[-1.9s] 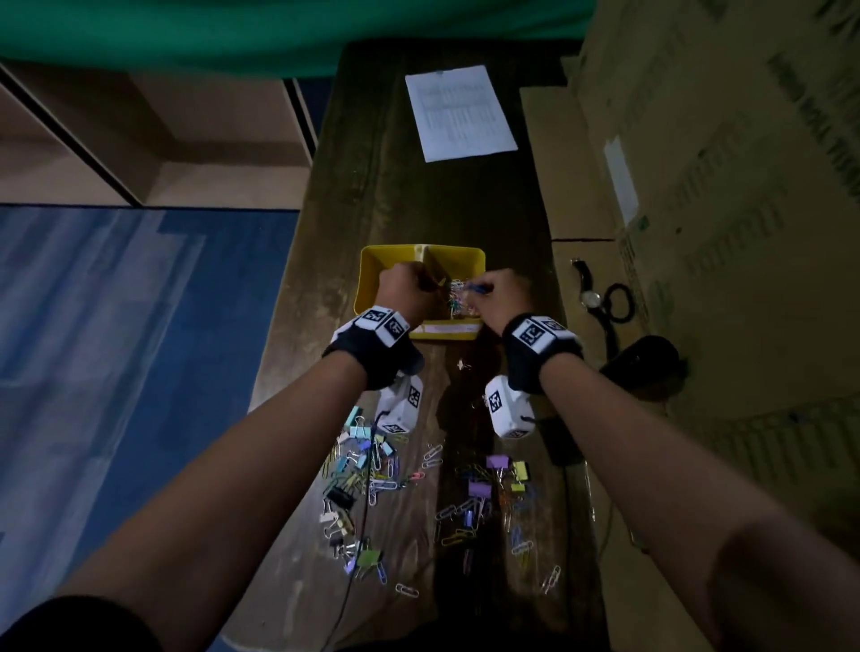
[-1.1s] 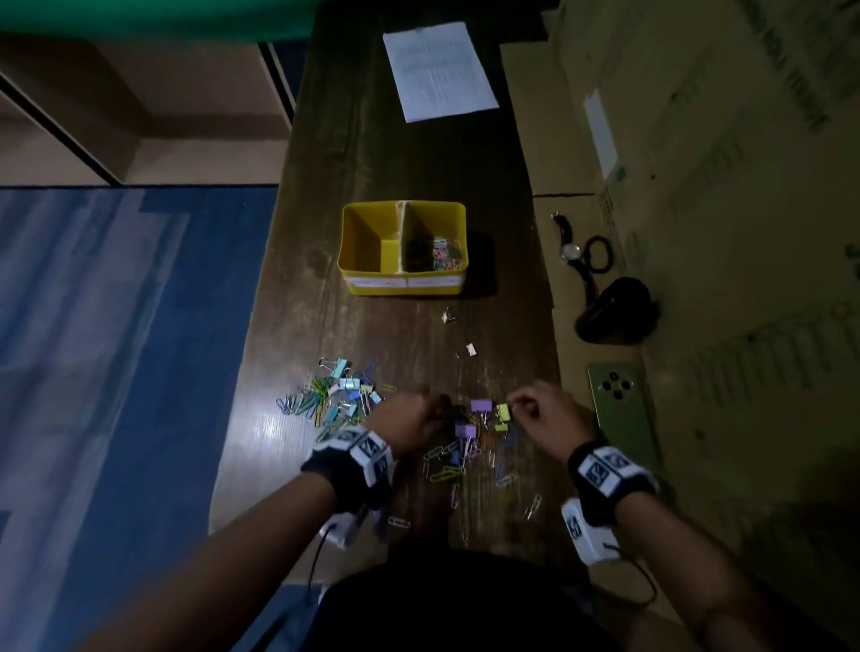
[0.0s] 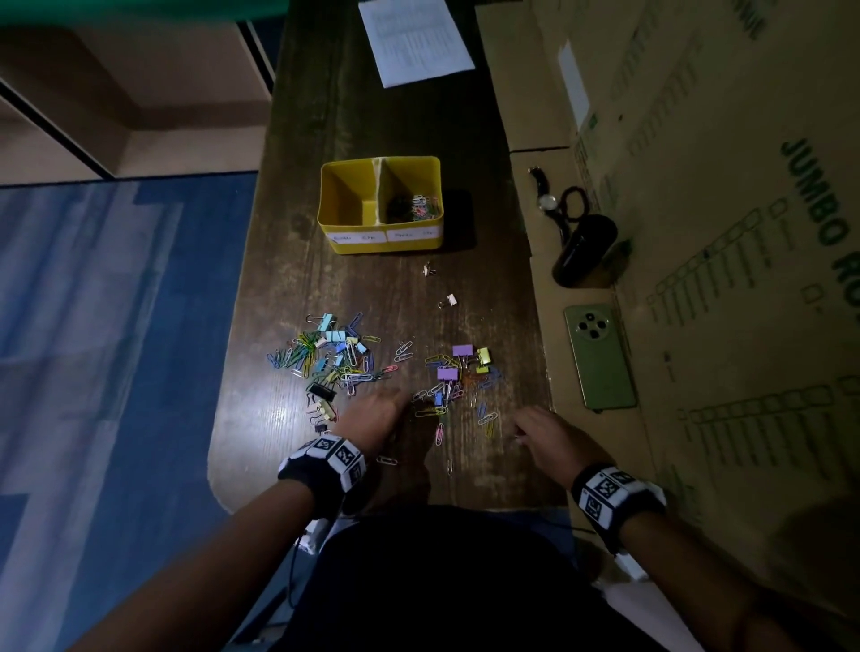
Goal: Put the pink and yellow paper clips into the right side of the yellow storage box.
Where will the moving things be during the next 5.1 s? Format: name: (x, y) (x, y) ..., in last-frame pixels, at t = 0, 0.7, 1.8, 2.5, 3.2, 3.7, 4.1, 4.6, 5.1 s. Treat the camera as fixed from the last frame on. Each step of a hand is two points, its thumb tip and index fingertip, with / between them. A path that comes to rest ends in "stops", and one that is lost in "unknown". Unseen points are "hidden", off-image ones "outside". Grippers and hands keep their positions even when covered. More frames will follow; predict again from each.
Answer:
pink and yellow paper clips: hidden (502, 420) (499, 411) hidden hidden (528, 378) (526, 382) (519, 370) (513, 358)
left hand: (400, 424)/(409, 401) (454, 432)/(432, 409) (457, 421)/(460, 401) (457, 416)/(452, 405) (440, 410)/(434, 402) (427, 396)/(423, 395) (413, 382)/(418, 374) (422, 398)/(418, 383) (404, 382)/(412, 379)
right hand: (525, 439)/(508, 436) (501, 405)/(498, 415) (502, 414)/(499, 412) (480, 377)/(482, 388) (494, 397)/(492, 395) (521, 378)/(514, 376) (531, 371)/(514, 377) (498, 374)/(501, 370) (512, 352)/(505, 358)

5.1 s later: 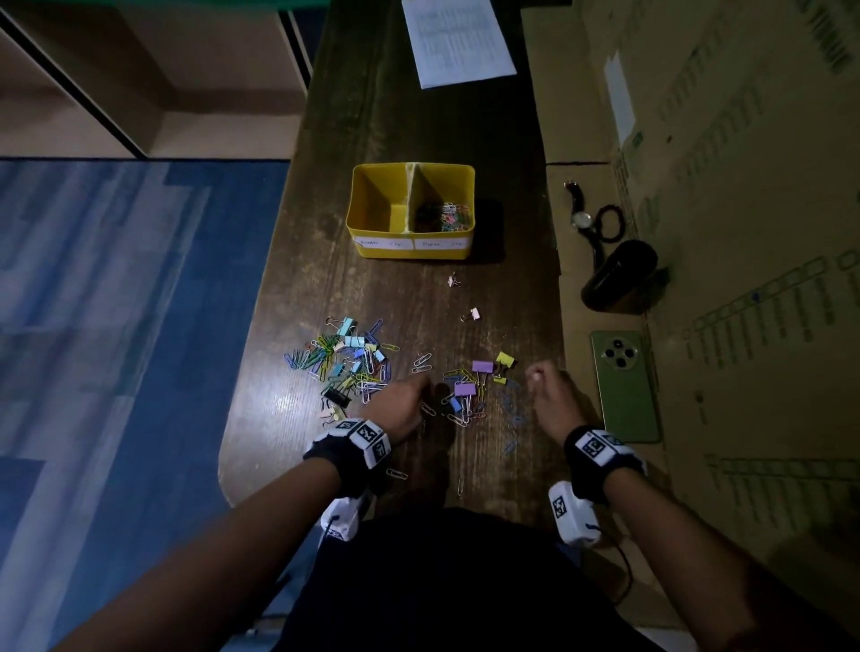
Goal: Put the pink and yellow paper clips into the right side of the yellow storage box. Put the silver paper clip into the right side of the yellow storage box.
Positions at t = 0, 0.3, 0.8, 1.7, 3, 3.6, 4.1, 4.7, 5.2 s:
pink and yellow paper clips: (535, 380) hidden hidden (547, 401) hidden (545, 425) hidden hidden hidden
left hand: (421, 395)/(429, 393) (429, 407)/(430, 388) (429, 396)/(423, 387) (446, 377)/(448, 359) (493, 429)/(489, 419) (507, 408)/(497, 404) (508, 410)/(520, 394) (526, 421)/(522, 409) (518, 424)/(522, 410)
right hand: (534, 374)/(526, 379) (523, 366)/(518, 375) (501, 394)/(507, 397) (543, 390)/(541, 401) (524, 436)/(520, 436) (553, 417)/(542, 424) (533, 444)/(534, 433) (540, 452)/(539, 435) (543, 441)/(552, 427)

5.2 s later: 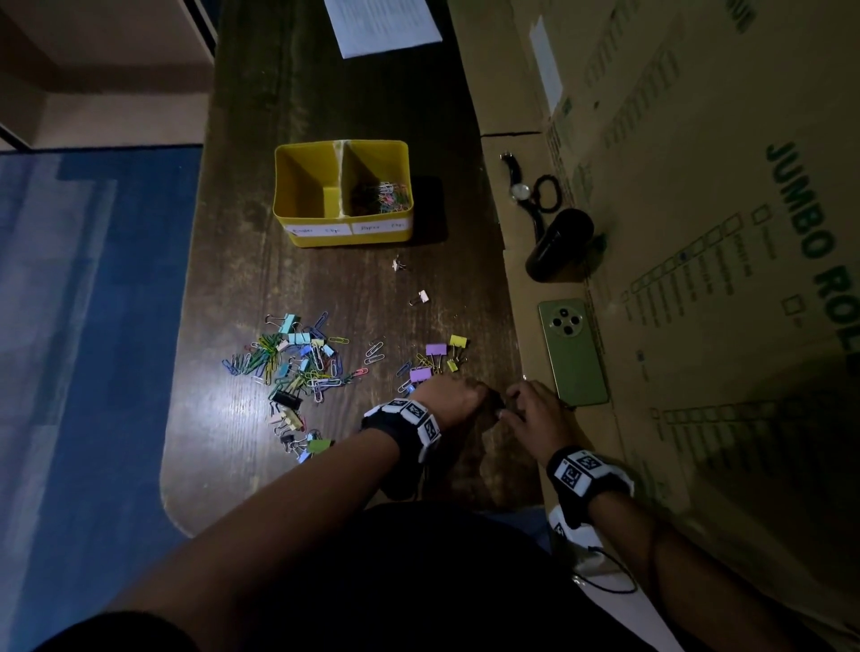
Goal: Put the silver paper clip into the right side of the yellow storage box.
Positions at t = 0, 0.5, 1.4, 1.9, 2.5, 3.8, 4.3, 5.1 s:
purple binder clip: (435, 350) (435, 350) (435, 350) (435, 350) (436, 350) (425, 294) stops
yellow binder clip: (458, 341) (458, 341) (458, 341) (458, 341) (458, 341) hidden (450, 345) (439, 314)
small yellow binder clip: (451, 364) (451, 364) (451, 364) (451, 364) (451, 364) (451, 364) (439, 352) (428, 330)
pink and yellow paper clips: hidden (496, 403) (380, 183) hidden hidden hidden hidden hidden
left hand: (476, 403)/(479, 388) (438, 333)/(438, 314) (353, 146)/(360, 159) (365, 341)/(368, 343) (404, 406)/(411, 382) (445, 361)/(449, 331) (391, 300)/(390, 292) (397, 348)/(394, 331)
right hand: (501, 416)/(509, 401) (498, 405)/(499, 407) (387, 170)/(387, 175) (443, 343)/(434, 341) (427, 390)/(416, 367) (476, 357)/(458, 339) (453, 345)/(446, 340) (477, 332)/(463, 321)

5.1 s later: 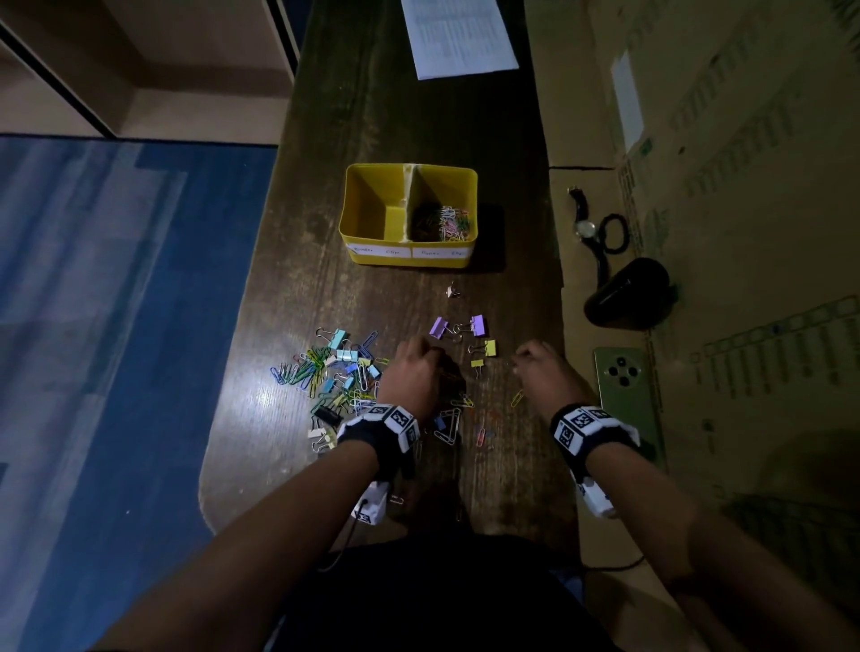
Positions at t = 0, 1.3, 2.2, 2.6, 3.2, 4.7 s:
pink and yellow paper clips: (516, 399) (516, 399) (509, 401) (486, 385) (472, 405) hidden
left hand: (443, 377)/(441, 359) (451, 386)/(458, 367) (451, 378)/(451, 364) (435, 366)/(435, 345) (430, 382)/(418, 357) (451, 402)/(444, 383)
right hand: (526, 371)/(512, 357) (524, 388)/(513, 394) (522, 407)/(509, 405) (490, 379)/(472, 376) (481, 411)/(473, 406) (497, 413)/(494, 409)

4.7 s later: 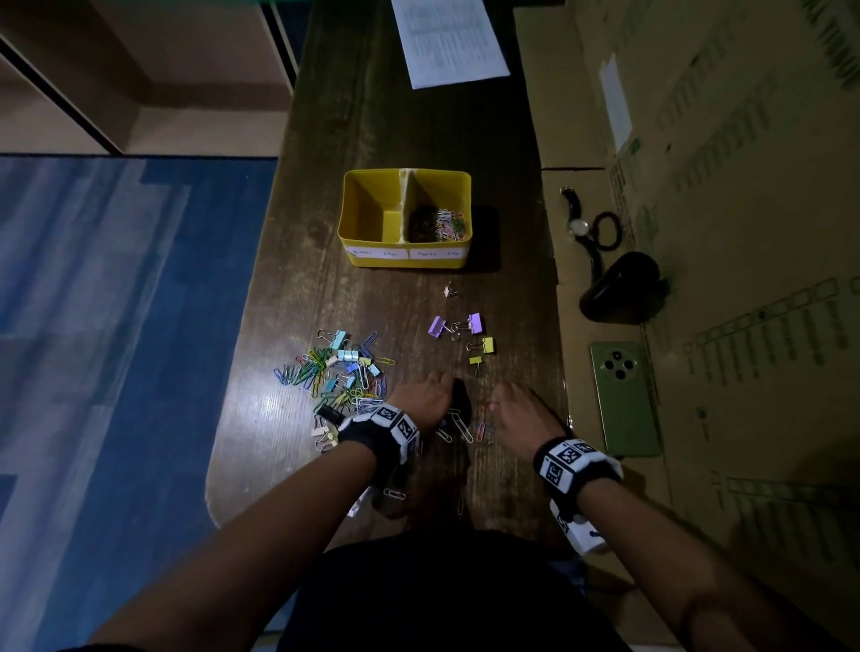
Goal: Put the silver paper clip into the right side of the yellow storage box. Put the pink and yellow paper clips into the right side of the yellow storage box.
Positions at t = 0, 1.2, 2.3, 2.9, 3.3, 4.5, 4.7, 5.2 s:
pink and yellow paper clips: hidden hidden hidden (511, 397) (503, 415) (484, 434) (481, 425) (439, 218)
left hand: (450, 398)/(443, 381) (459, 403)/(454, 383) (469, 399)/(463, 390) (443, 382)/(434, 378) (435, 400)/(436, 385) (432, 377)/(434, 381) (429, 366)/(431, 367) (411, 226)/(416, 216)
right hand: (496, 408)/(492, 405) (494, 409)/(494, 397) (494, 414)/(495, 399) (503, 398)/(488, 395) (497, 403)/(501, 415) (484, 429)/(485, 419) (477, 419)/(485, 416) (443, 199)/(440, 217)

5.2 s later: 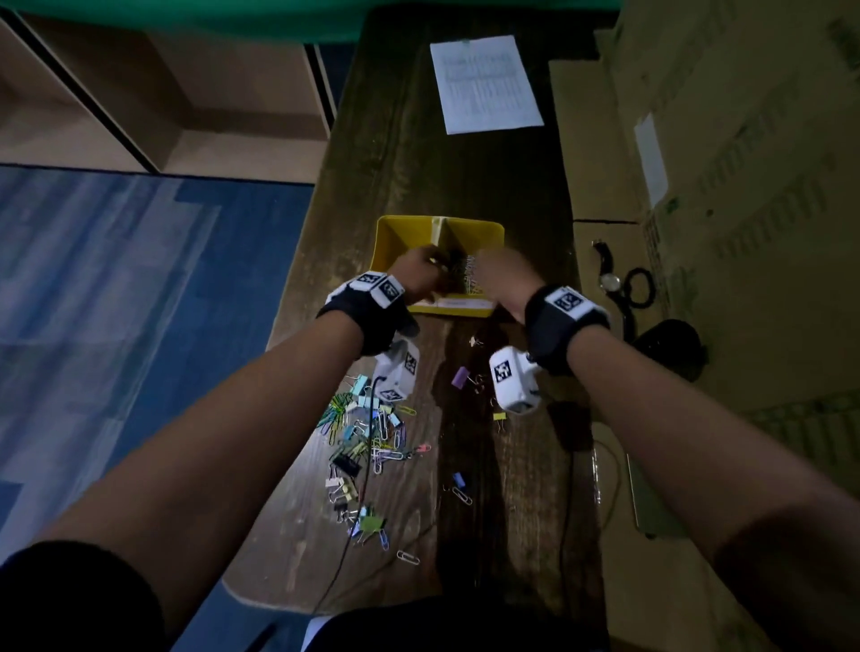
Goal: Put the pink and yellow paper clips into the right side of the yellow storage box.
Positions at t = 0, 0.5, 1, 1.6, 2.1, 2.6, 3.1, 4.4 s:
silver paper clip: (462, 496) (462, 496) (458, 498) (534, 481) hidden hidden hidden hidden
left hand: (443, 278)/(448, 268) (418, 293)/(425, 289) (452, 501)/(444, 488) (436, 501)/(442, 486) (434, 446)/(441, 419) (452, 420)/(439, 404) (442, 428)/(439, 414) (395, 517)/(383, 526)
right hand: (477, 254)/(473, 273) (496, 327)/(485, 323) (464, 502)/(465, 490) (538, 482)/(524, 481) (515, 515)/(510, 511) (502, 519)/(488, 529) (485, 581)/(484, 571) (416, 576)/(418, 551)

